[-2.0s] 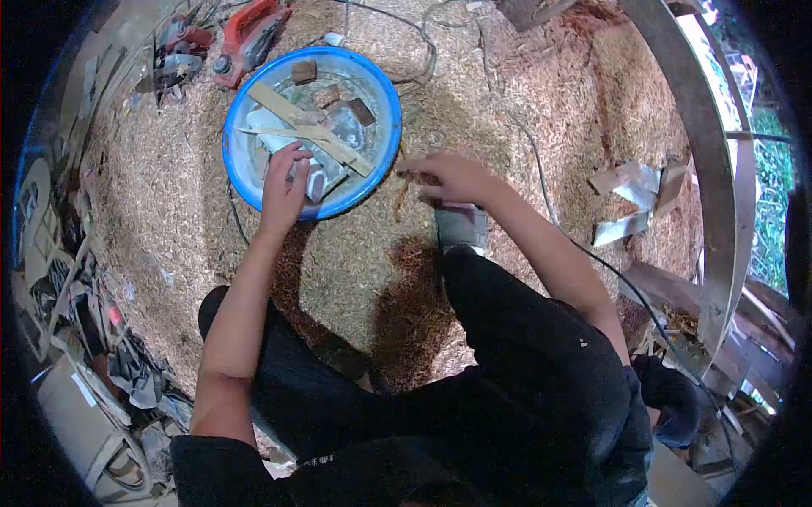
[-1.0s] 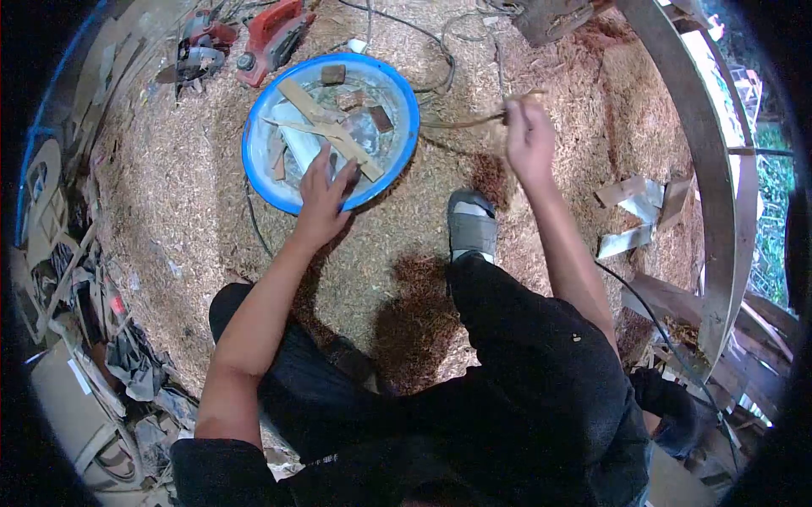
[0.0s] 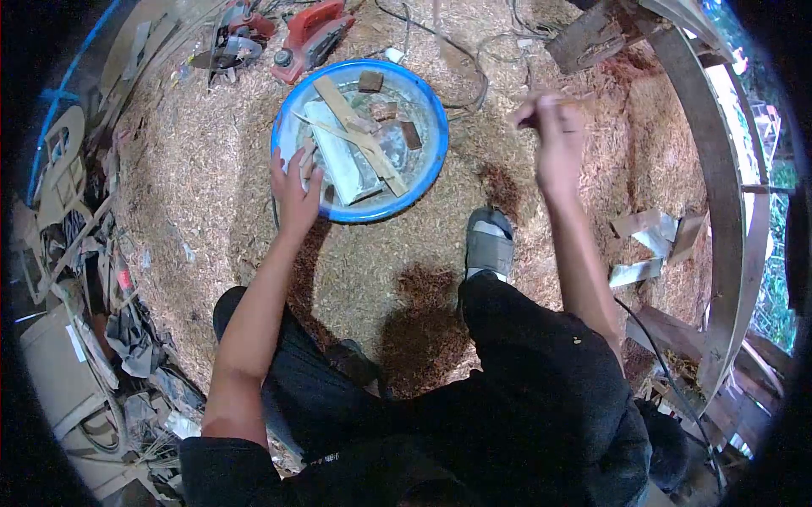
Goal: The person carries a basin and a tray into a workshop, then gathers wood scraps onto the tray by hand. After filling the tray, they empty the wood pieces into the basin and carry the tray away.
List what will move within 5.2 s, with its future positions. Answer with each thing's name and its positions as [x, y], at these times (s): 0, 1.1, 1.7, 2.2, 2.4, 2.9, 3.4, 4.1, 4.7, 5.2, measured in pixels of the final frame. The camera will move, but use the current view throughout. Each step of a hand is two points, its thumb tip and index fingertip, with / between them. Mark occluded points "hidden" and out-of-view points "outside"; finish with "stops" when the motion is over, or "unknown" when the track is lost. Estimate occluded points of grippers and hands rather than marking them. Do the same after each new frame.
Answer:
thin curved stick: [546, 108] [339, 143] stops
white rectangular board: [634, 273] [634, 273] [634, 273] [634, 273] [634, 273] [642, 273] [624, 287] [616, 299] [619, 325] [613, 294]
thin brown wooden plank: [634, 223] [634, 223] [634, 223] [634, 223] [634, 223] [634, 223] [637, 223] [635, 218] [590, 167] [535, 187]
left hand: [318, 171]/[302, 149] [245, 198]/[244, 194] [421, 162]/[419, 151] [516, 222]/[521, 210] [523, 230]/[528, 222] [615, 248]/[619, 244] [620, 249]/[627, 242] [623, 232]/[630, 231] [580, 184]/[582, 178] [516, 202]/[511, 195]
right hand: [548, 99]/[528, 100] [406, 189]/[412, 194] [536, 238]/[532, 234] [594, 305]/[595, 305] [596, 290]/[600, 293] [613, 267]/[627, 283] [594, 290]/[608, 296] [598, 308]/[606, 311] [598, 332]/[598, 337] [592, 307]/[598, 310]

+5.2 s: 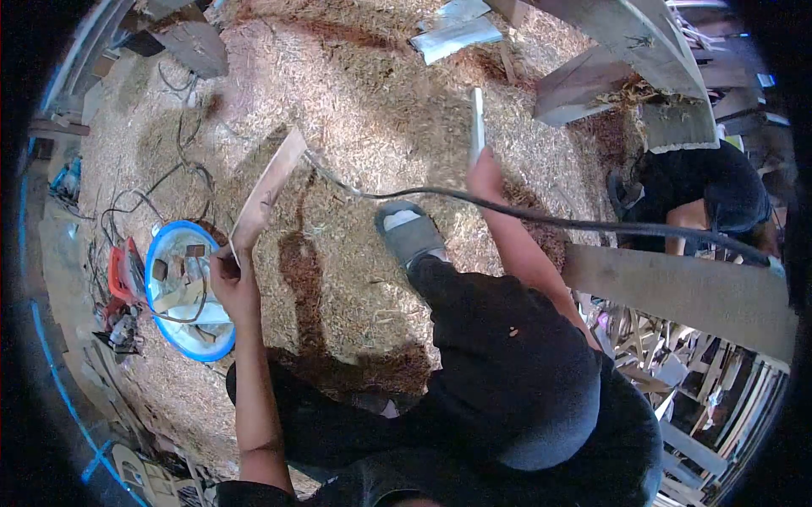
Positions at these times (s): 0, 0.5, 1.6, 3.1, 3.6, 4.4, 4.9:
white rectangular board: [477, 125] [431, 112] [428, 115] [395, 85] [377, 86] [357, 125] [367, 79]
thin brown wooden plank: [268, 193] [277, 242] [251, 265] [236, 273] [235, 276] [231, 276] [229, 282]
left hand: [242, 248]/[236, 248] [248, 294]/[242, 291] [220, 307]/[216, 304] [208, 311]/[201, 308] [207, 313]/[202, 311] [203, 304]/[197, 299] [204, 317]/[199, 312]
right hand: [476, 160]/[485, 154] [427, 156]/[434, 147] [423, 151]/[432, 142] [392, 117]/[399, 108] [372, 116]/[378, 104] [357, 158]/[357, 141] [362, 109]/[369, 96]

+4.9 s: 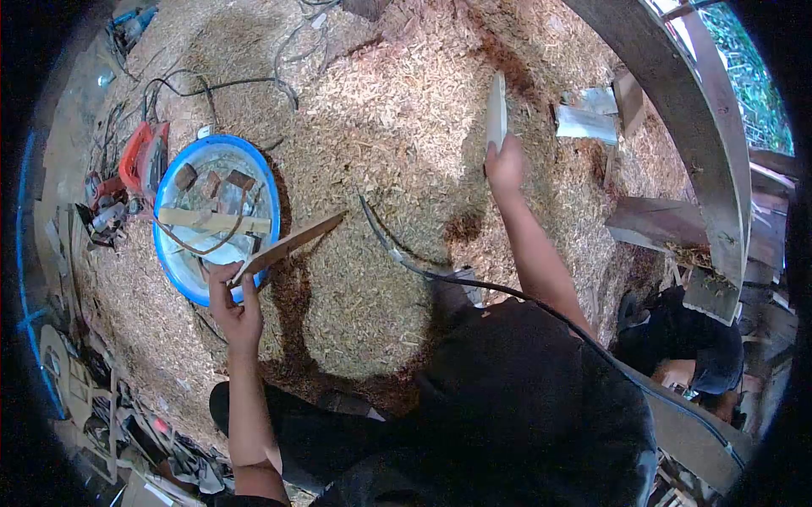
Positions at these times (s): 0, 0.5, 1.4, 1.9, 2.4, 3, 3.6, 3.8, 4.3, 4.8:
white rectangular board: [496, 113] [444, 113] [496, 91] [438, 91] [483, 81] [469, 132] [492, 119] [486, 126] [446, 138] [454, 173]
thin brown wooden plank: [287, 246] [294, 234] [293, 240] [295, 239] [291, 242] [293, 237] [293, 245] [291, 242] [299, 234] [276, 264]
left hand: [243, 275]/[239, 267] [248, 257]/[242, 250] [250, 264]/[247, 259] [251, 262]/[246, 254] [248, 268]/[244, 263] [252, 255]/[250, 247] [252, 271]/[249, 267] [250, 267]/[248, 263] [264, 249]/[259, 238] [242, 286]/[238, 281]
right hand: [493, 144]/[504, 136] [460, 157]/[467, 141] [499, 117]/[506, 111] [465, 131]/[466, 120] [488, 116]/[495, 107] [484, 174]/[494, 153] [487, 152]/[498, 148] [482, 163]/[495, 152] [459, 181]/[465, 166] [470, 209]/[479, 190]

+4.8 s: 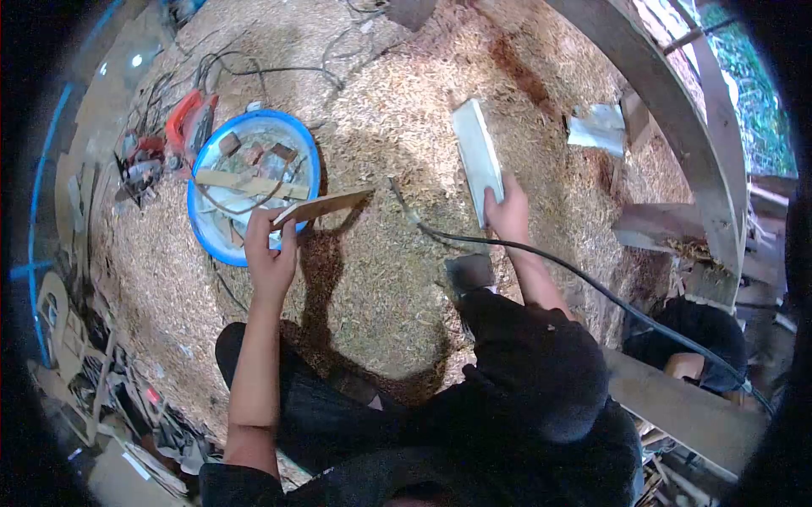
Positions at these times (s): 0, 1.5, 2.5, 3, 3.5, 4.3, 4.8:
white rectangular board: [478, 158] [299, 165] [249, 184] stops
thin brown wooden plank: [322, 207] [228, 218] [229, 212] [231, 218] stops
left hand: [288, 219]/[285, 213] [282, 229]/[283, 218] [265, 220]/[258, 205] [280, 208]/[265, 200] [441, 164]/[438, 145] [283, 189]/[285, 178] [225, 220]/[225, 216]
right hand: [491, 189]/[499, 174] [329, 159]/[319, 149] [298, 183]/[283, 170] [376, 128]/[367, 121] [510, 166]/[513, 161] [442, 241]/[441, 228] [378, 238]/[379, 224]

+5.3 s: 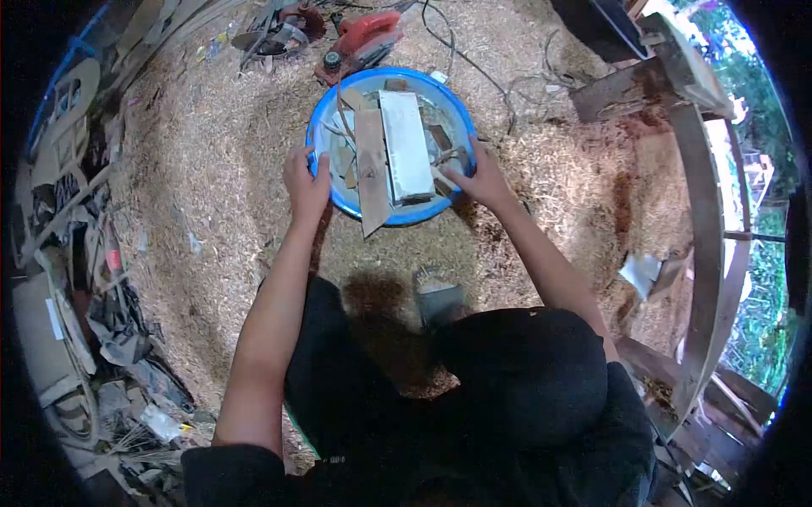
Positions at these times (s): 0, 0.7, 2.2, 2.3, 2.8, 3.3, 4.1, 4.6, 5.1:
round blue-rimmed tray: [391, 146] [387, 150] [320, 178] [320, 178] [320, 178] [322, 174] [332, 168] [372, 178] [617, 390]
white rectangular board: [406, 147] [406, 147] [310, 178] [308, 181] [321, 180] stops
thin brown wooden plank: [372, 171] [372, 171] [237, 244] [244, 236] [273, 208] [308, 367] stops
left hand: [328, 159]/[313, 149] [315, 152]/[317, 153] [253, 234]/[252, 233] [261, 226]/[259, 222] [282, 213]/[266, 196] [274, 199]/[245, 184] [262, 185]/[238, 170] [249, 215]/[226, 186] outside/[231, 376]
right hand: [445, 172]/[473, 138] [447, 143]/[471, 125] [326, 181]/[331, 177] [330, 185]/[333, 177] [365, 167]/[367, 150] [378, 161]/[400, 125] [392, 172]/[409, 128] [457, 240]/[496, 151] [659, 453]/[711, 343]

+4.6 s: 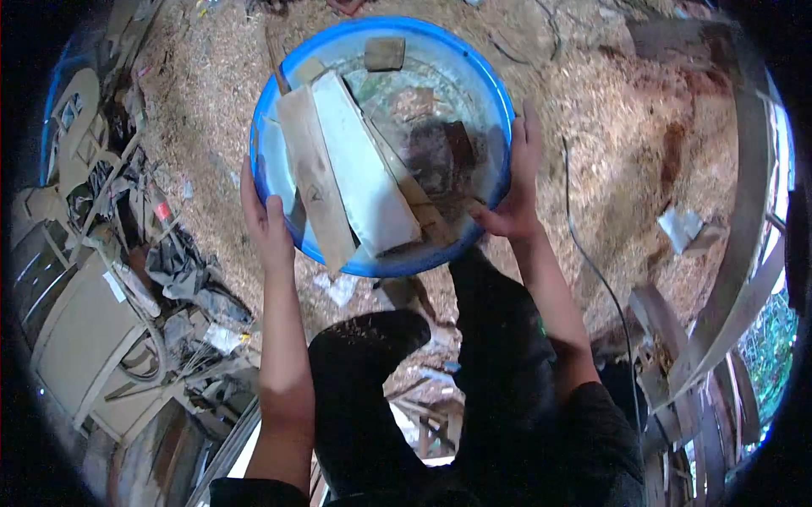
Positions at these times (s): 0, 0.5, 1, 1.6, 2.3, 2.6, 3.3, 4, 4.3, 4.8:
round blue-rimmed tray: [382, 146] [537, 404] outside hidden hidden hidden hidden hidden hidden hidden
left hand: [274, 192]/[250, 162] [321, 474]/[275, 362] outside unknown
right hand: [463, 209]/[513, 118] [580, 455]/[668, 389] outside/[700, 464] unknown

